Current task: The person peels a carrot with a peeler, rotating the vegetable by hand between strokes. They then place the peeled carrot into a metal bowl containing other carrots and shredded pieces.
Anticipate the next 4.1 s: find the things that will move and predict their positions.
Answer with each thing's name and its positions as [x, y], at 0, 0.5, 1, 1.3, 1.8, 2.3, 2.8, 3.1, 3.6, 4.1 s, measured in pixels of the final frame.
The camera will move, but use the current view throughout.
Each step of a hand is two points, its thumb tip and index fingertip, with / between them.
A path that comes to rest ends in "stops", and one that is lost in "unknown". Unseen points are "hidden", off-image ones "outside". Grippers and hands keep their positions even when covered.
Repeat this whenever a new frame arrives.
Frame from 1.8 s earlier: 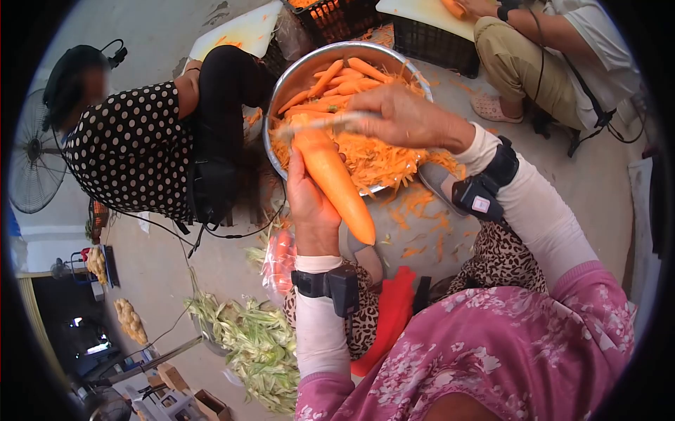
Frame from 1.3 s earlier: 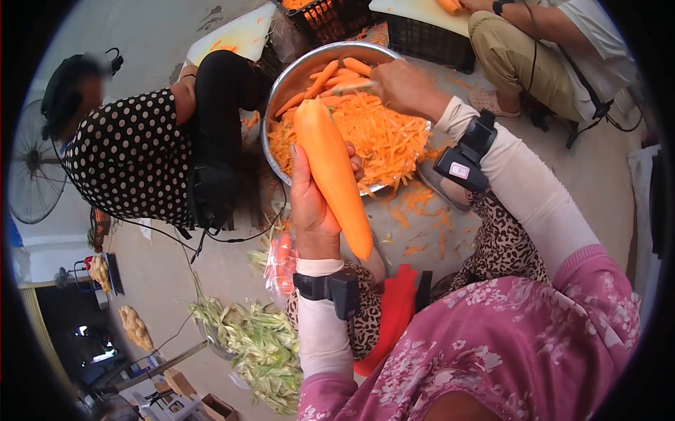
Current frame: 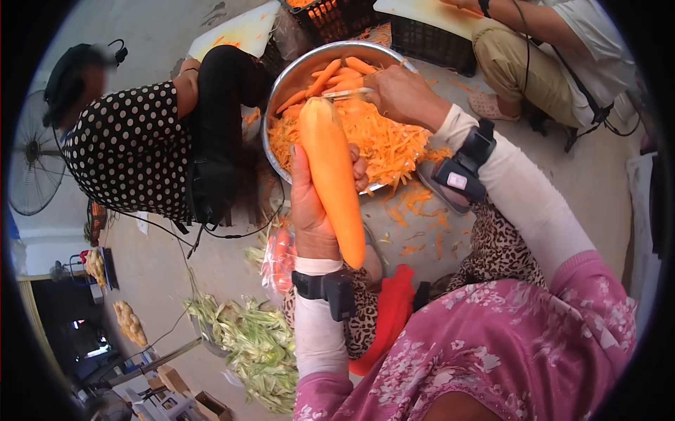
large orange carrot: [333, 178] [320, 184] [326, 176] [325, 182] [330, 179] [321, 196] [326, 183] [331, 183] [321, 189] [334, 181]
vegetable peeler: [350, 94] [324, 143] [343, 82] [315, 127] [340, 85] [314, 118] [318, 134] [332, 102] [317, 158] [330, 84]
left hand: [288, 146]/[335, 133] [275, 150]/[308, 136] [284, 144]/[323, 130] [281, 151]/[317, 137] [286, 147]/[328, 132] [280, 152]/[314, 138] [284, 156]/[318, 142] [294, 151]/[330, 139] [274, 156]/[310, 141] [292, 152]/[330, 139]
right hand: [361, 99]/[364, 94] [352, 140]/[348, 135] [363, 89]/[366, 87] [344, 125]/[346, 127] [357, 93]/[355, 92] [349, 127]/[348, 123] [347, 132]/[349, 129] [357, 106]/[360, 101] [353, 157]/[345, 151] [354, 96]/[358, 93]

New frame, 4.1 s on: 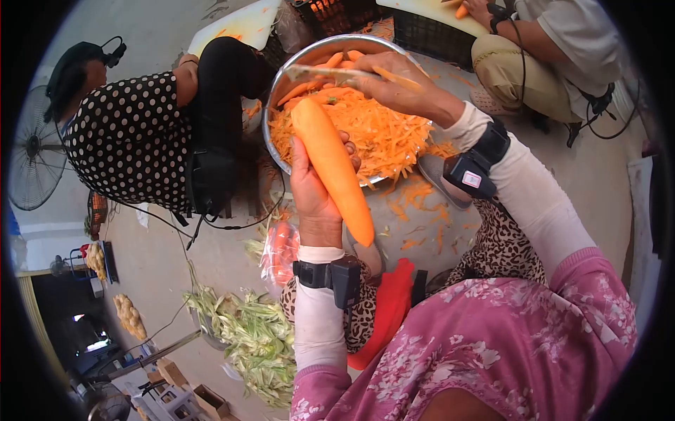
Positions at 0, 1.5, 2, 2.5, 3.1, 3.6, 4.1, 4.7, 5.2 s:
large orange carrot: [332, 168] [328, 175] [331, 168] [324, 173] [330, 172] [337, 165] [352, 167] [330, 180] [333, 174]
vegetable peeler: [329, 72] [325, 100] [346, 61] [329, 123] [327, 123] [349, 69] [357, 86] [326, 103] [330, 107]
left hand: [291, 139]/[329, 126] [285, 140]/[326, 125] [287, 132]/[332, 115] [280, 138]/[317, 123] [281, 136]/[323, 118] [293, 130]/[334, 114] [310, 131]/[361, 122] [285, 138]/[330, 123] [286, 134]/[324, 118]
right hand: [354, 82]/[358, 80] [360, 106]/[356, 106] [362, 70]/[369, 72] [360, 125]/[361, 121] [358, 125]/[350, 121] [363, 80]/[367, 81] [375, 88]/[376, 82] [361, 110]/[356, 105] [360, 115]/[361, 116]

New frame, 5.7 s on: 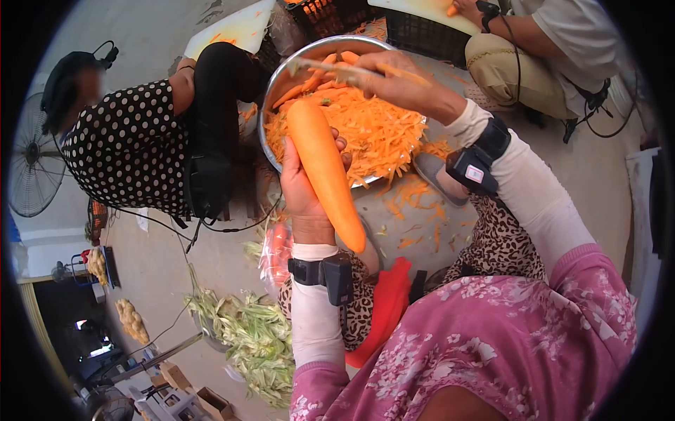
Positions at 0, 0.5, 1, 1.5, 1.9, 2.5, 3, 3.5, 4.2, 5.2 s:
large orange carrot: [325, 172] [328, 173] [323, 178] [322, 175] [324, 175] [321, 174] [332, 175] [319, 181] [316, 183] [301, 162]
vegetable peeler: [333, 68] [346, 85] [316, 101] [315, 124] [325, 83] [336, 72] [337, 85] [313, 116] [313, 99] [325, 60]
left hand: [283, 136]/[320, 121] [283, 140]/[327, 119] [278, 139]/[313, 120] [277, 139]/[311, 119] [275, 141]/[313, 117] [276, 138]/[311, 116] [297, 141]/[321, 120] [269, 139]/[304, 116] [274, 141]/[309, 116] [250, 134]/[270, 125]
right hand: [352, 78]/[350, 79] [361, 92]/[365, 84] [348, 111]/[343, 103] [354, 123]/[349, 127] [357, 88]/[360, 92] [353, 80]/[359, 85] [358, 91]/[354, 86] [348, 122]/[337, 117] [347, 111]/[340, 105] [361, 79]/[357, 74]

